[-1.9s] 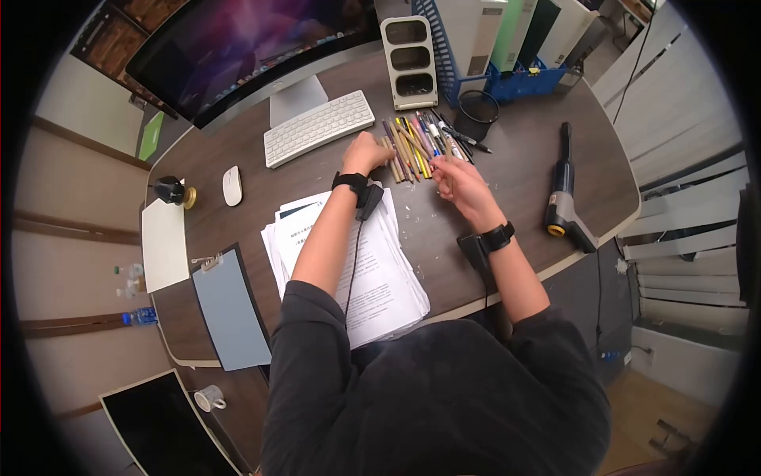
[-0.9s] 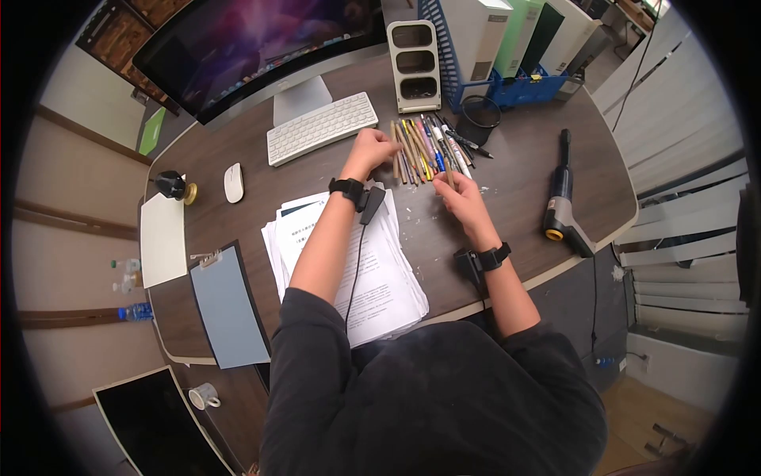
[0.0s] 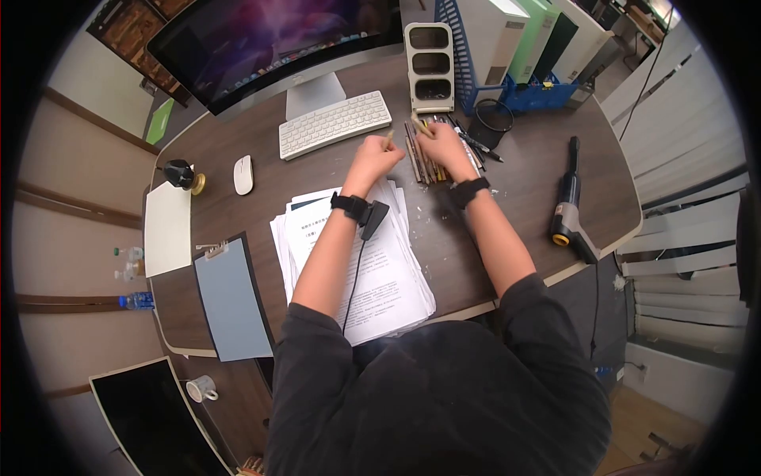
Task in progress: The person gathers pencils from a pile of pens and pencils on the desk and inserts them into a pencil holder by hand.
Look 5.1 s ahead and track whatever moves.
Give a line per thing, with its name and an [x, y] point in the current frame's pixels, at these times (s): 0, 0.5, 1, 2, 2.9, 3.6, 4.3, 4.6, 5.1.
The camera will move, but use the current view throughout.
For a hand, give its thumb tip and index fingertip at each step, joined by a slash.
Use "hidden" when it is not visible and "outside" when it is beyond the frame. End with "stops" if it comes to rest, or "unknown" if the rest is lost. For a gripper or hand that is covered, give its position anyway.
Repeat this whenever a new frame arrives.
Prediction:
bunch of wooden pencils: [423, 127] [480, 166] [474, 163] [392, 160] [419, 149] [433, 94] stops
left hand: [401, 151]/[393, 153] [413, 155]/[406, 150] [397, 127]/[400, 130] [383, 138]/[391, 145] [420, 124]/[440, 137] [395, 130]/[404, 132] [419, 147]/[413, 142] [428, 158]/[418, 151] [418, 161]/[406, 154]
right hand: [427, 138]/[429, 139] [475, 157]/[471, 161] [467, 152]/[463, 158] [411, 148]/[410, 143] [437, 148]/[426, 153] [435, 87]/[429, 95] [454, 134]/[449, 134] [448, 156]/[451, 149] [430, 143]/[431, 139]

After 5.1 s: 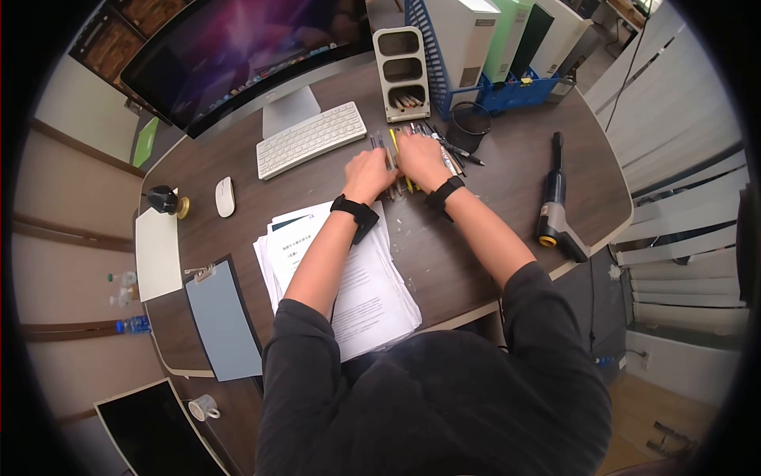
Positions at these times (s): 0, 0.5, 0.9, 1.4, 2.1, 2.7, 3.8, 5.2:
bunch of wooden pencils: hidden [399, 146] [420, 157] [393, 155] [400, 172] [479, 192] [405, 181] [401, 177]
left hand: [394, 173]/[381, 166] [389, 173]/[379, 167] [389, 166]/[379, 167] [341, 146]/[345, 148] [351, 143]/[353, 151] [417, 161]/[403, 156] [387, 153]/[404, 164] [401, 151]/[417, 166]
right hand: [405, 153]/[407, 149] [404, 157]/[411, 156] [418, 147]/[415, 154] [403, 163]/[406, 162] [399, 158]/[403, 165] [477, 175]/[471, 182] [417, 162]/[412, 159] [432, 177]/[420, 184]

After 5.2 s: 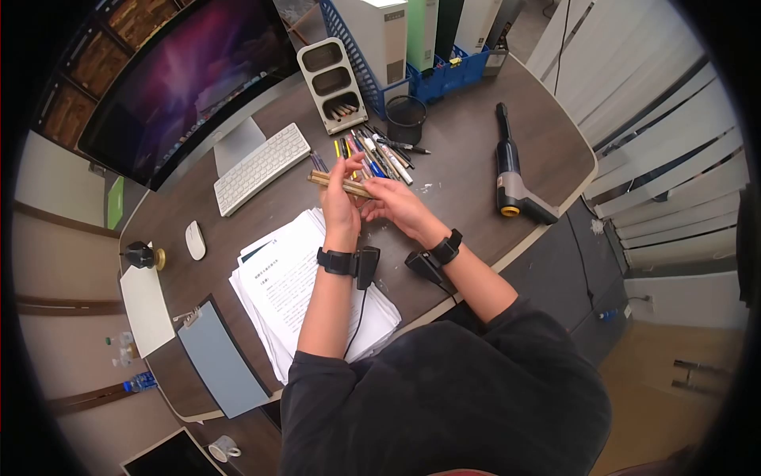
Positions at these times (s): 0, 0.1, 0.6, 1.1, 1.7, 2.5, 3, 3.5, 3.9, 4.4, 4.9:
bunch of wooden pencils: [342, 184] [348, 187] [355, 127] [343, 116] stops
bunch of wooden pencils: hidden hidden hidden hidden hidden [372, 153] [367, 154] [367, 163] [357, 156] [400, 165] [443, 169]
pile of assorted pens and pencils: [369, 155] [369, 155] [369, 155] [369, 155] [366, 157] [354, 169] [346, 169] [336, 167] stops
left hand: [337, 160]/[355, 170] [343, 162]/[364, 171] [325, 161]/[342, 159] [318, 169]/[335, 169] [366, 170]/[363, 150] [344, 179]/[332, 170] [354, 179]/[344, 182] [352, 178]/[343, 178] [355, 181]/[342, 179] [338, 148]/[344, 152] [390, 163]/[379, 161]
right hand: [372, 178]/[363, 187] [367, 185]/[359, 196] [366, 127]/[356, 135] [348, 114]/[346, 122] [388, 175]/[395, 169] [384, 164]/[390, 162] [375, 172]/[384, 173] [377, 163]/[376, 169] [361, 168]/[372, 163] [400, 162]/[391, 165] [432, 164]/[427, 167]

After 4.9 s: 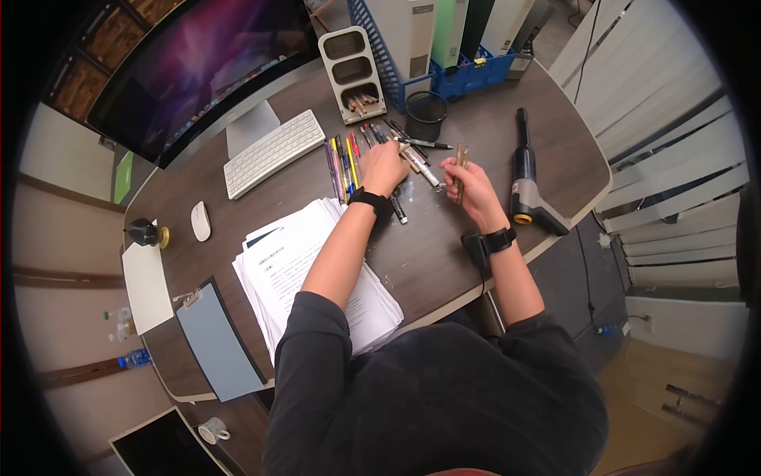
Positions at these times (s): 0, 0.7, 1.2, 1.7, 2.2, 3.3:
bunch of wooden pencils: [460, 170] [453, 156] [414, 143] [358, 178] [349, 170] [354, 153]
white marker: [426, 170] [419, 151] [397, 184] stops
left hand: [406, 159]/[395, 156] [402, 161]/[390, 155] [361, 171]/[365, 171] [335, 156]/[354, 164] [342, 159]/[357, 155] [366, 133]/[376, 136]
right hand: [449, 164]/[444, 166] [440, 160]/[441, 165] [421, 151]/[425, 148] [372, 173]/[376, 186] [348, 174]/[360, 165] [371, 149]/[362, 160]

